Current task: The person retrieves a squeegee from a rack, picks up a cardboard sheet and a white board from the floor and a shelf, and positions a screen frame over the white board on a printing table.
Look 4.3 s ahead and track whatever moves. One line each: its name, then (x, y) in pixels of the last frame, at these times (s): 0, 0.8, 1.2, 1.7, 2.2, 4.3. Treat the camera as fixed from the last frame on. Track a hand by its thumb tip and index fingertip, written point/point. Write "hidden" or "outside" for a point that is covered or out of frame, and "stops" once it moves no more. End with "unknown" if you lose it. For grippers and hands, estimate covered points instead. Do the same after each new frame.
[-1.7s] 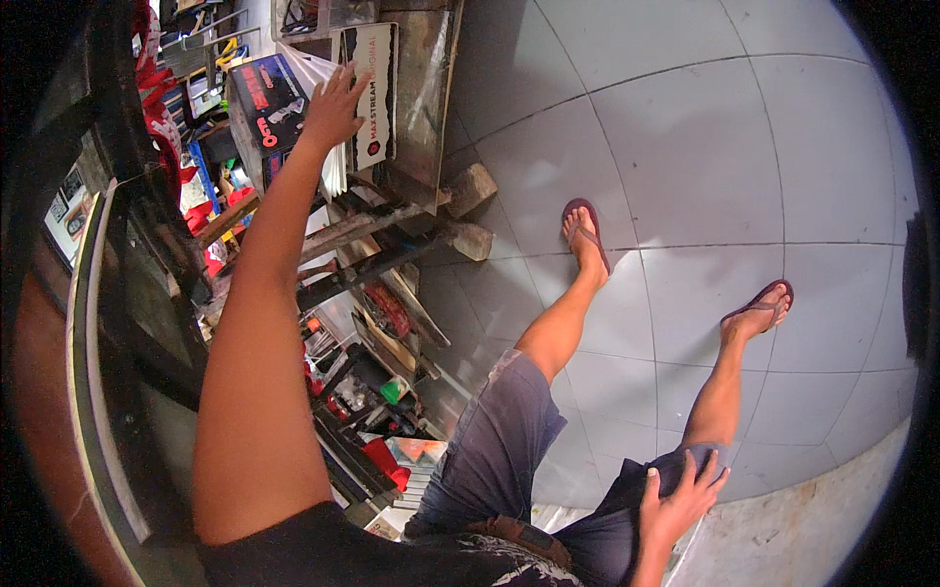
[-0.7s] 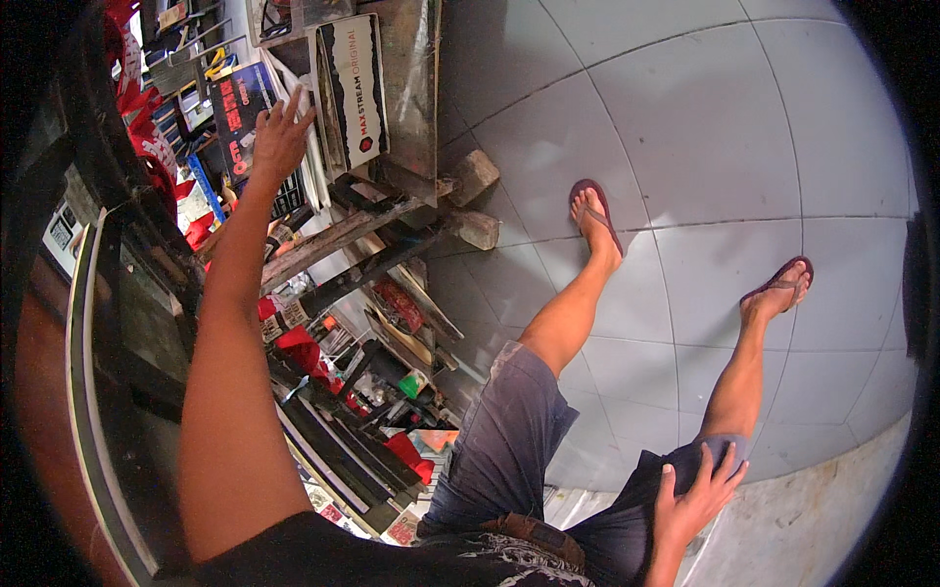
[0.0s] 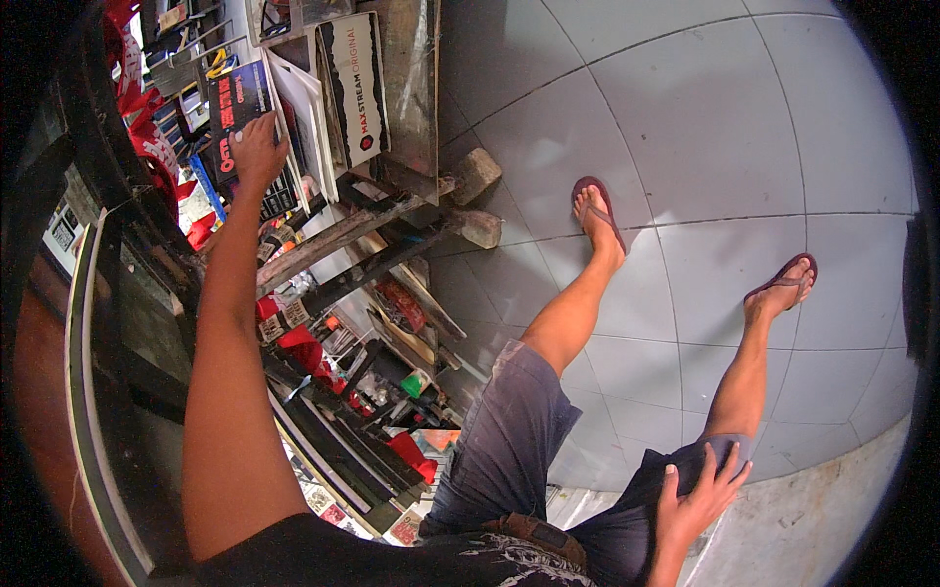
white board: (305, 125) (305, 106) (309, 102) (326, 112) (337, 95) (365, 167)
black printed box: (247, 125) (251, 122) (261, 134) (279, 153) (285, 132) (308, 100)
left hand: (281, 137)/(273, 111) (308, 134)/(304, 124) (333, 150)/(328, 139) (380, 195)/(345, 178) (313, 208)/(329, 202) (264, 200)/(276, 200)

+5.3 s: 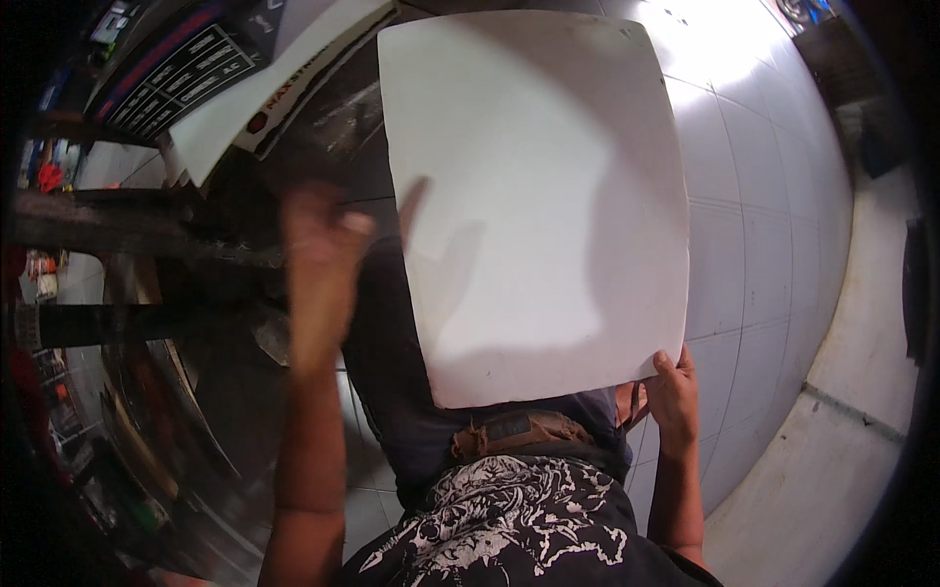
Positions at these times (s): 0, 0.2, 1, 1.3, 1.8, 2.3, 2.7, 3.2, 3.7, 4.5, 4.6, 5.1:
white board: (536, 205) (593, 218) (825, 290) (862, 487) hidden hidden hidden hidden outside outside outside outside
left hand: (362, 215)/(329, 185) (509, 205)/(490, 185) (788, 347)/(747, 342) outside/(652, 565) unknown
right hand: (660, 354)/(654, 328) (684, 352)/(681, 329) unknown

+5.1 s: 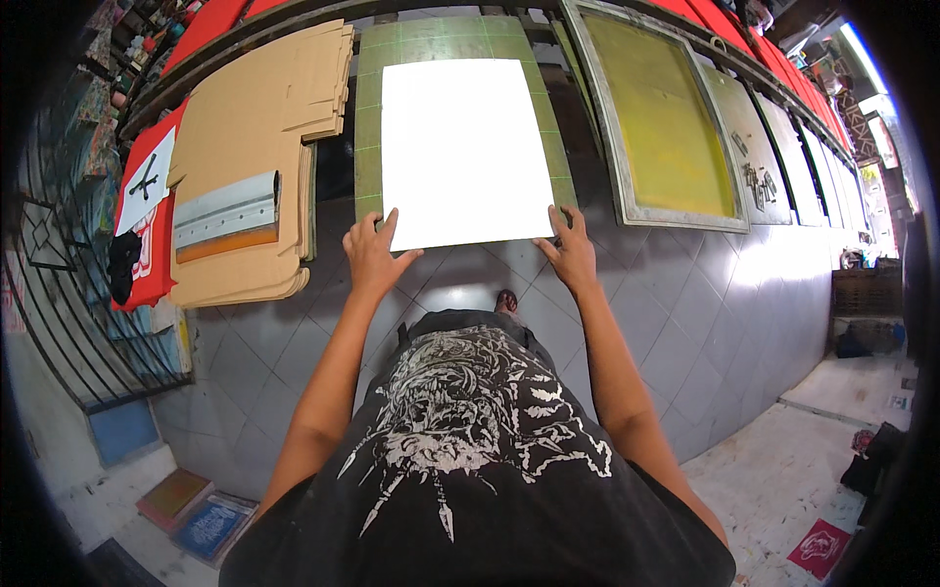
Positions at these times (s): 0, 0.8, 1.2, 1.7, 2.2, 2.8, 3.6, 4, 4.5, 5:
white board: (463, 150) (466, 146) (462, 144) (460, 128) stops
stack of flat cardboard sheets: (257, 158) (257, 158) (257, 158) (257, 158) (247, 162) (215, 164) (228, 166) (226, 169) (214, 148) (214, 148)
metal squeegee with orange blade: (226, 216) (226, 216) (226, 216) (226, 216) (229, 227) (198, 227) (205, 222) (209, 228) (166, 238) (166, 238)
left hand: (417, 253)/(394, 213) (420, 248)/(396, 211) (420, 251)/(390, 207) (234, 325)/(246, 328) (208, 292)/(217, 286) (200, 298)/(198, 299) (200, 280)/(197, 284) (214, 304)/(222, 302) (162, 358)/(161, 355) (155, 387)/(156, 387)
right hand: (536, 242)/(553, 209) (540, 237)/(554, 211) (539, 239)/(558, 206) (369, 114)/(372, 124) (334, 107)/(357, 109) (320, 94)/(331, 92) (324, 92)/(336, 93) (327, 85)/(351, 73) (154, 190)/(153, 171) (168, 177)/(170, 166)

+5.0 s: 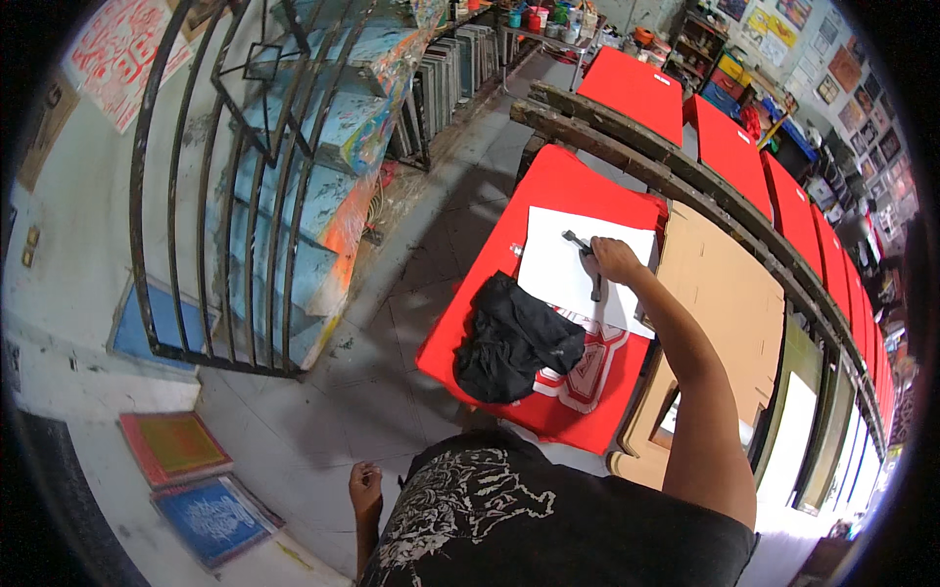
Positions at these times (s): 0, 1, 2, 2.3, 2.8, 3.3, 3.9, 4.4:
stack of flat cardboard sheets: (720, 323) (720, 323) (720, 323) (701, 361) (700, 356) (670, 332) (646, 329) (648, 315)
metal squeegee with orange blade: (668, 421) (668, 421) (668, 421) (706, 431) (707, 426) (669, 411) (649, 409) (649, 409)
black branched tool: (589, 255) (537, 220) (537, 220) (537, 220) (537, 220) (537, 220) (537, 220) hidden
left hand: (376, 468)/(371, 463) (466, 348)/(473, 329) (630, 398)/(621, 387) (640, 390)/(629, 378) (645, 376)/(638, 376) (596, 361)/(593, 352) (574, 381)/(568, 351) (699, 537)/(705, 522)
right hand: (591, 260)/(599, 249) (564, 347)/(585, 354) (735, 484)/(727, 488) (713, 468)/(712, 472) (720, 458)/(712, 462) (688, 454)/(686, 457) (682, 483)/(685, 476) (677, 585)/(680, 581)

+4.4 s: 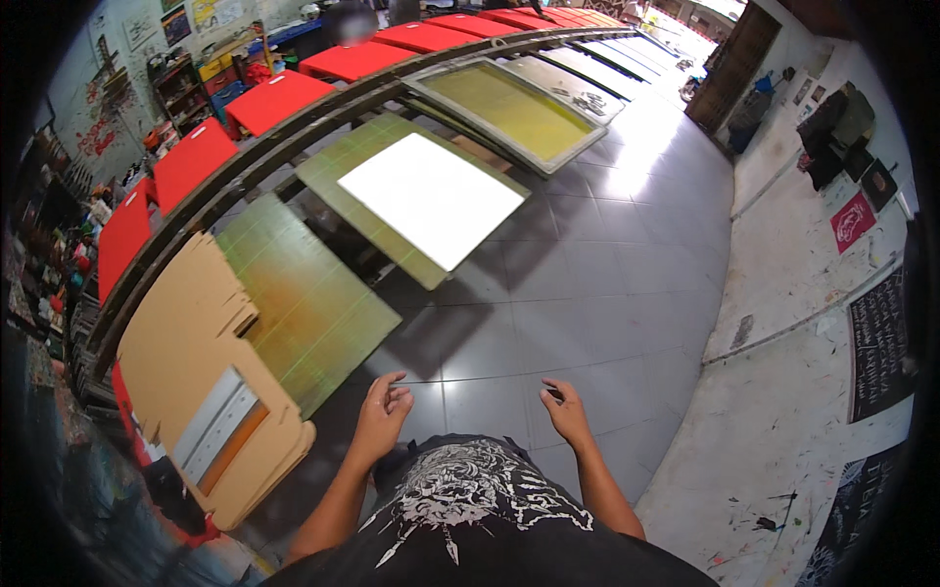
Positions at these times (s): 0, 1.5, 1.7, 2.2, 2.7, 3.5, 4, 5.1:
screen frame with yellow mesh: (507, 112) (527, 107) (524, 110) (452, 168) (436, 181) (427, 182) (428, 188) (431, 190)
left hand: (409, 398)/(403, 378) (526, 164)/(510, 169) (526, 167)/(506, 174) (446, 278)/(424, 282) (422, 296)/(407, 298) (411, 291)/(393, 293) (409, 295)/(388, 296) (404, 297)/(391, 303)
right hand: (542, 394)/(545, 382) (590, 135)/(597, 131) (596, 134)/(601, 128) (553, 181)/(551, 176) (533, 191)/(534, 185) (526, 186)/(527, 181) (523, 190)/(523, 191) (527, 190)/(525, 200)

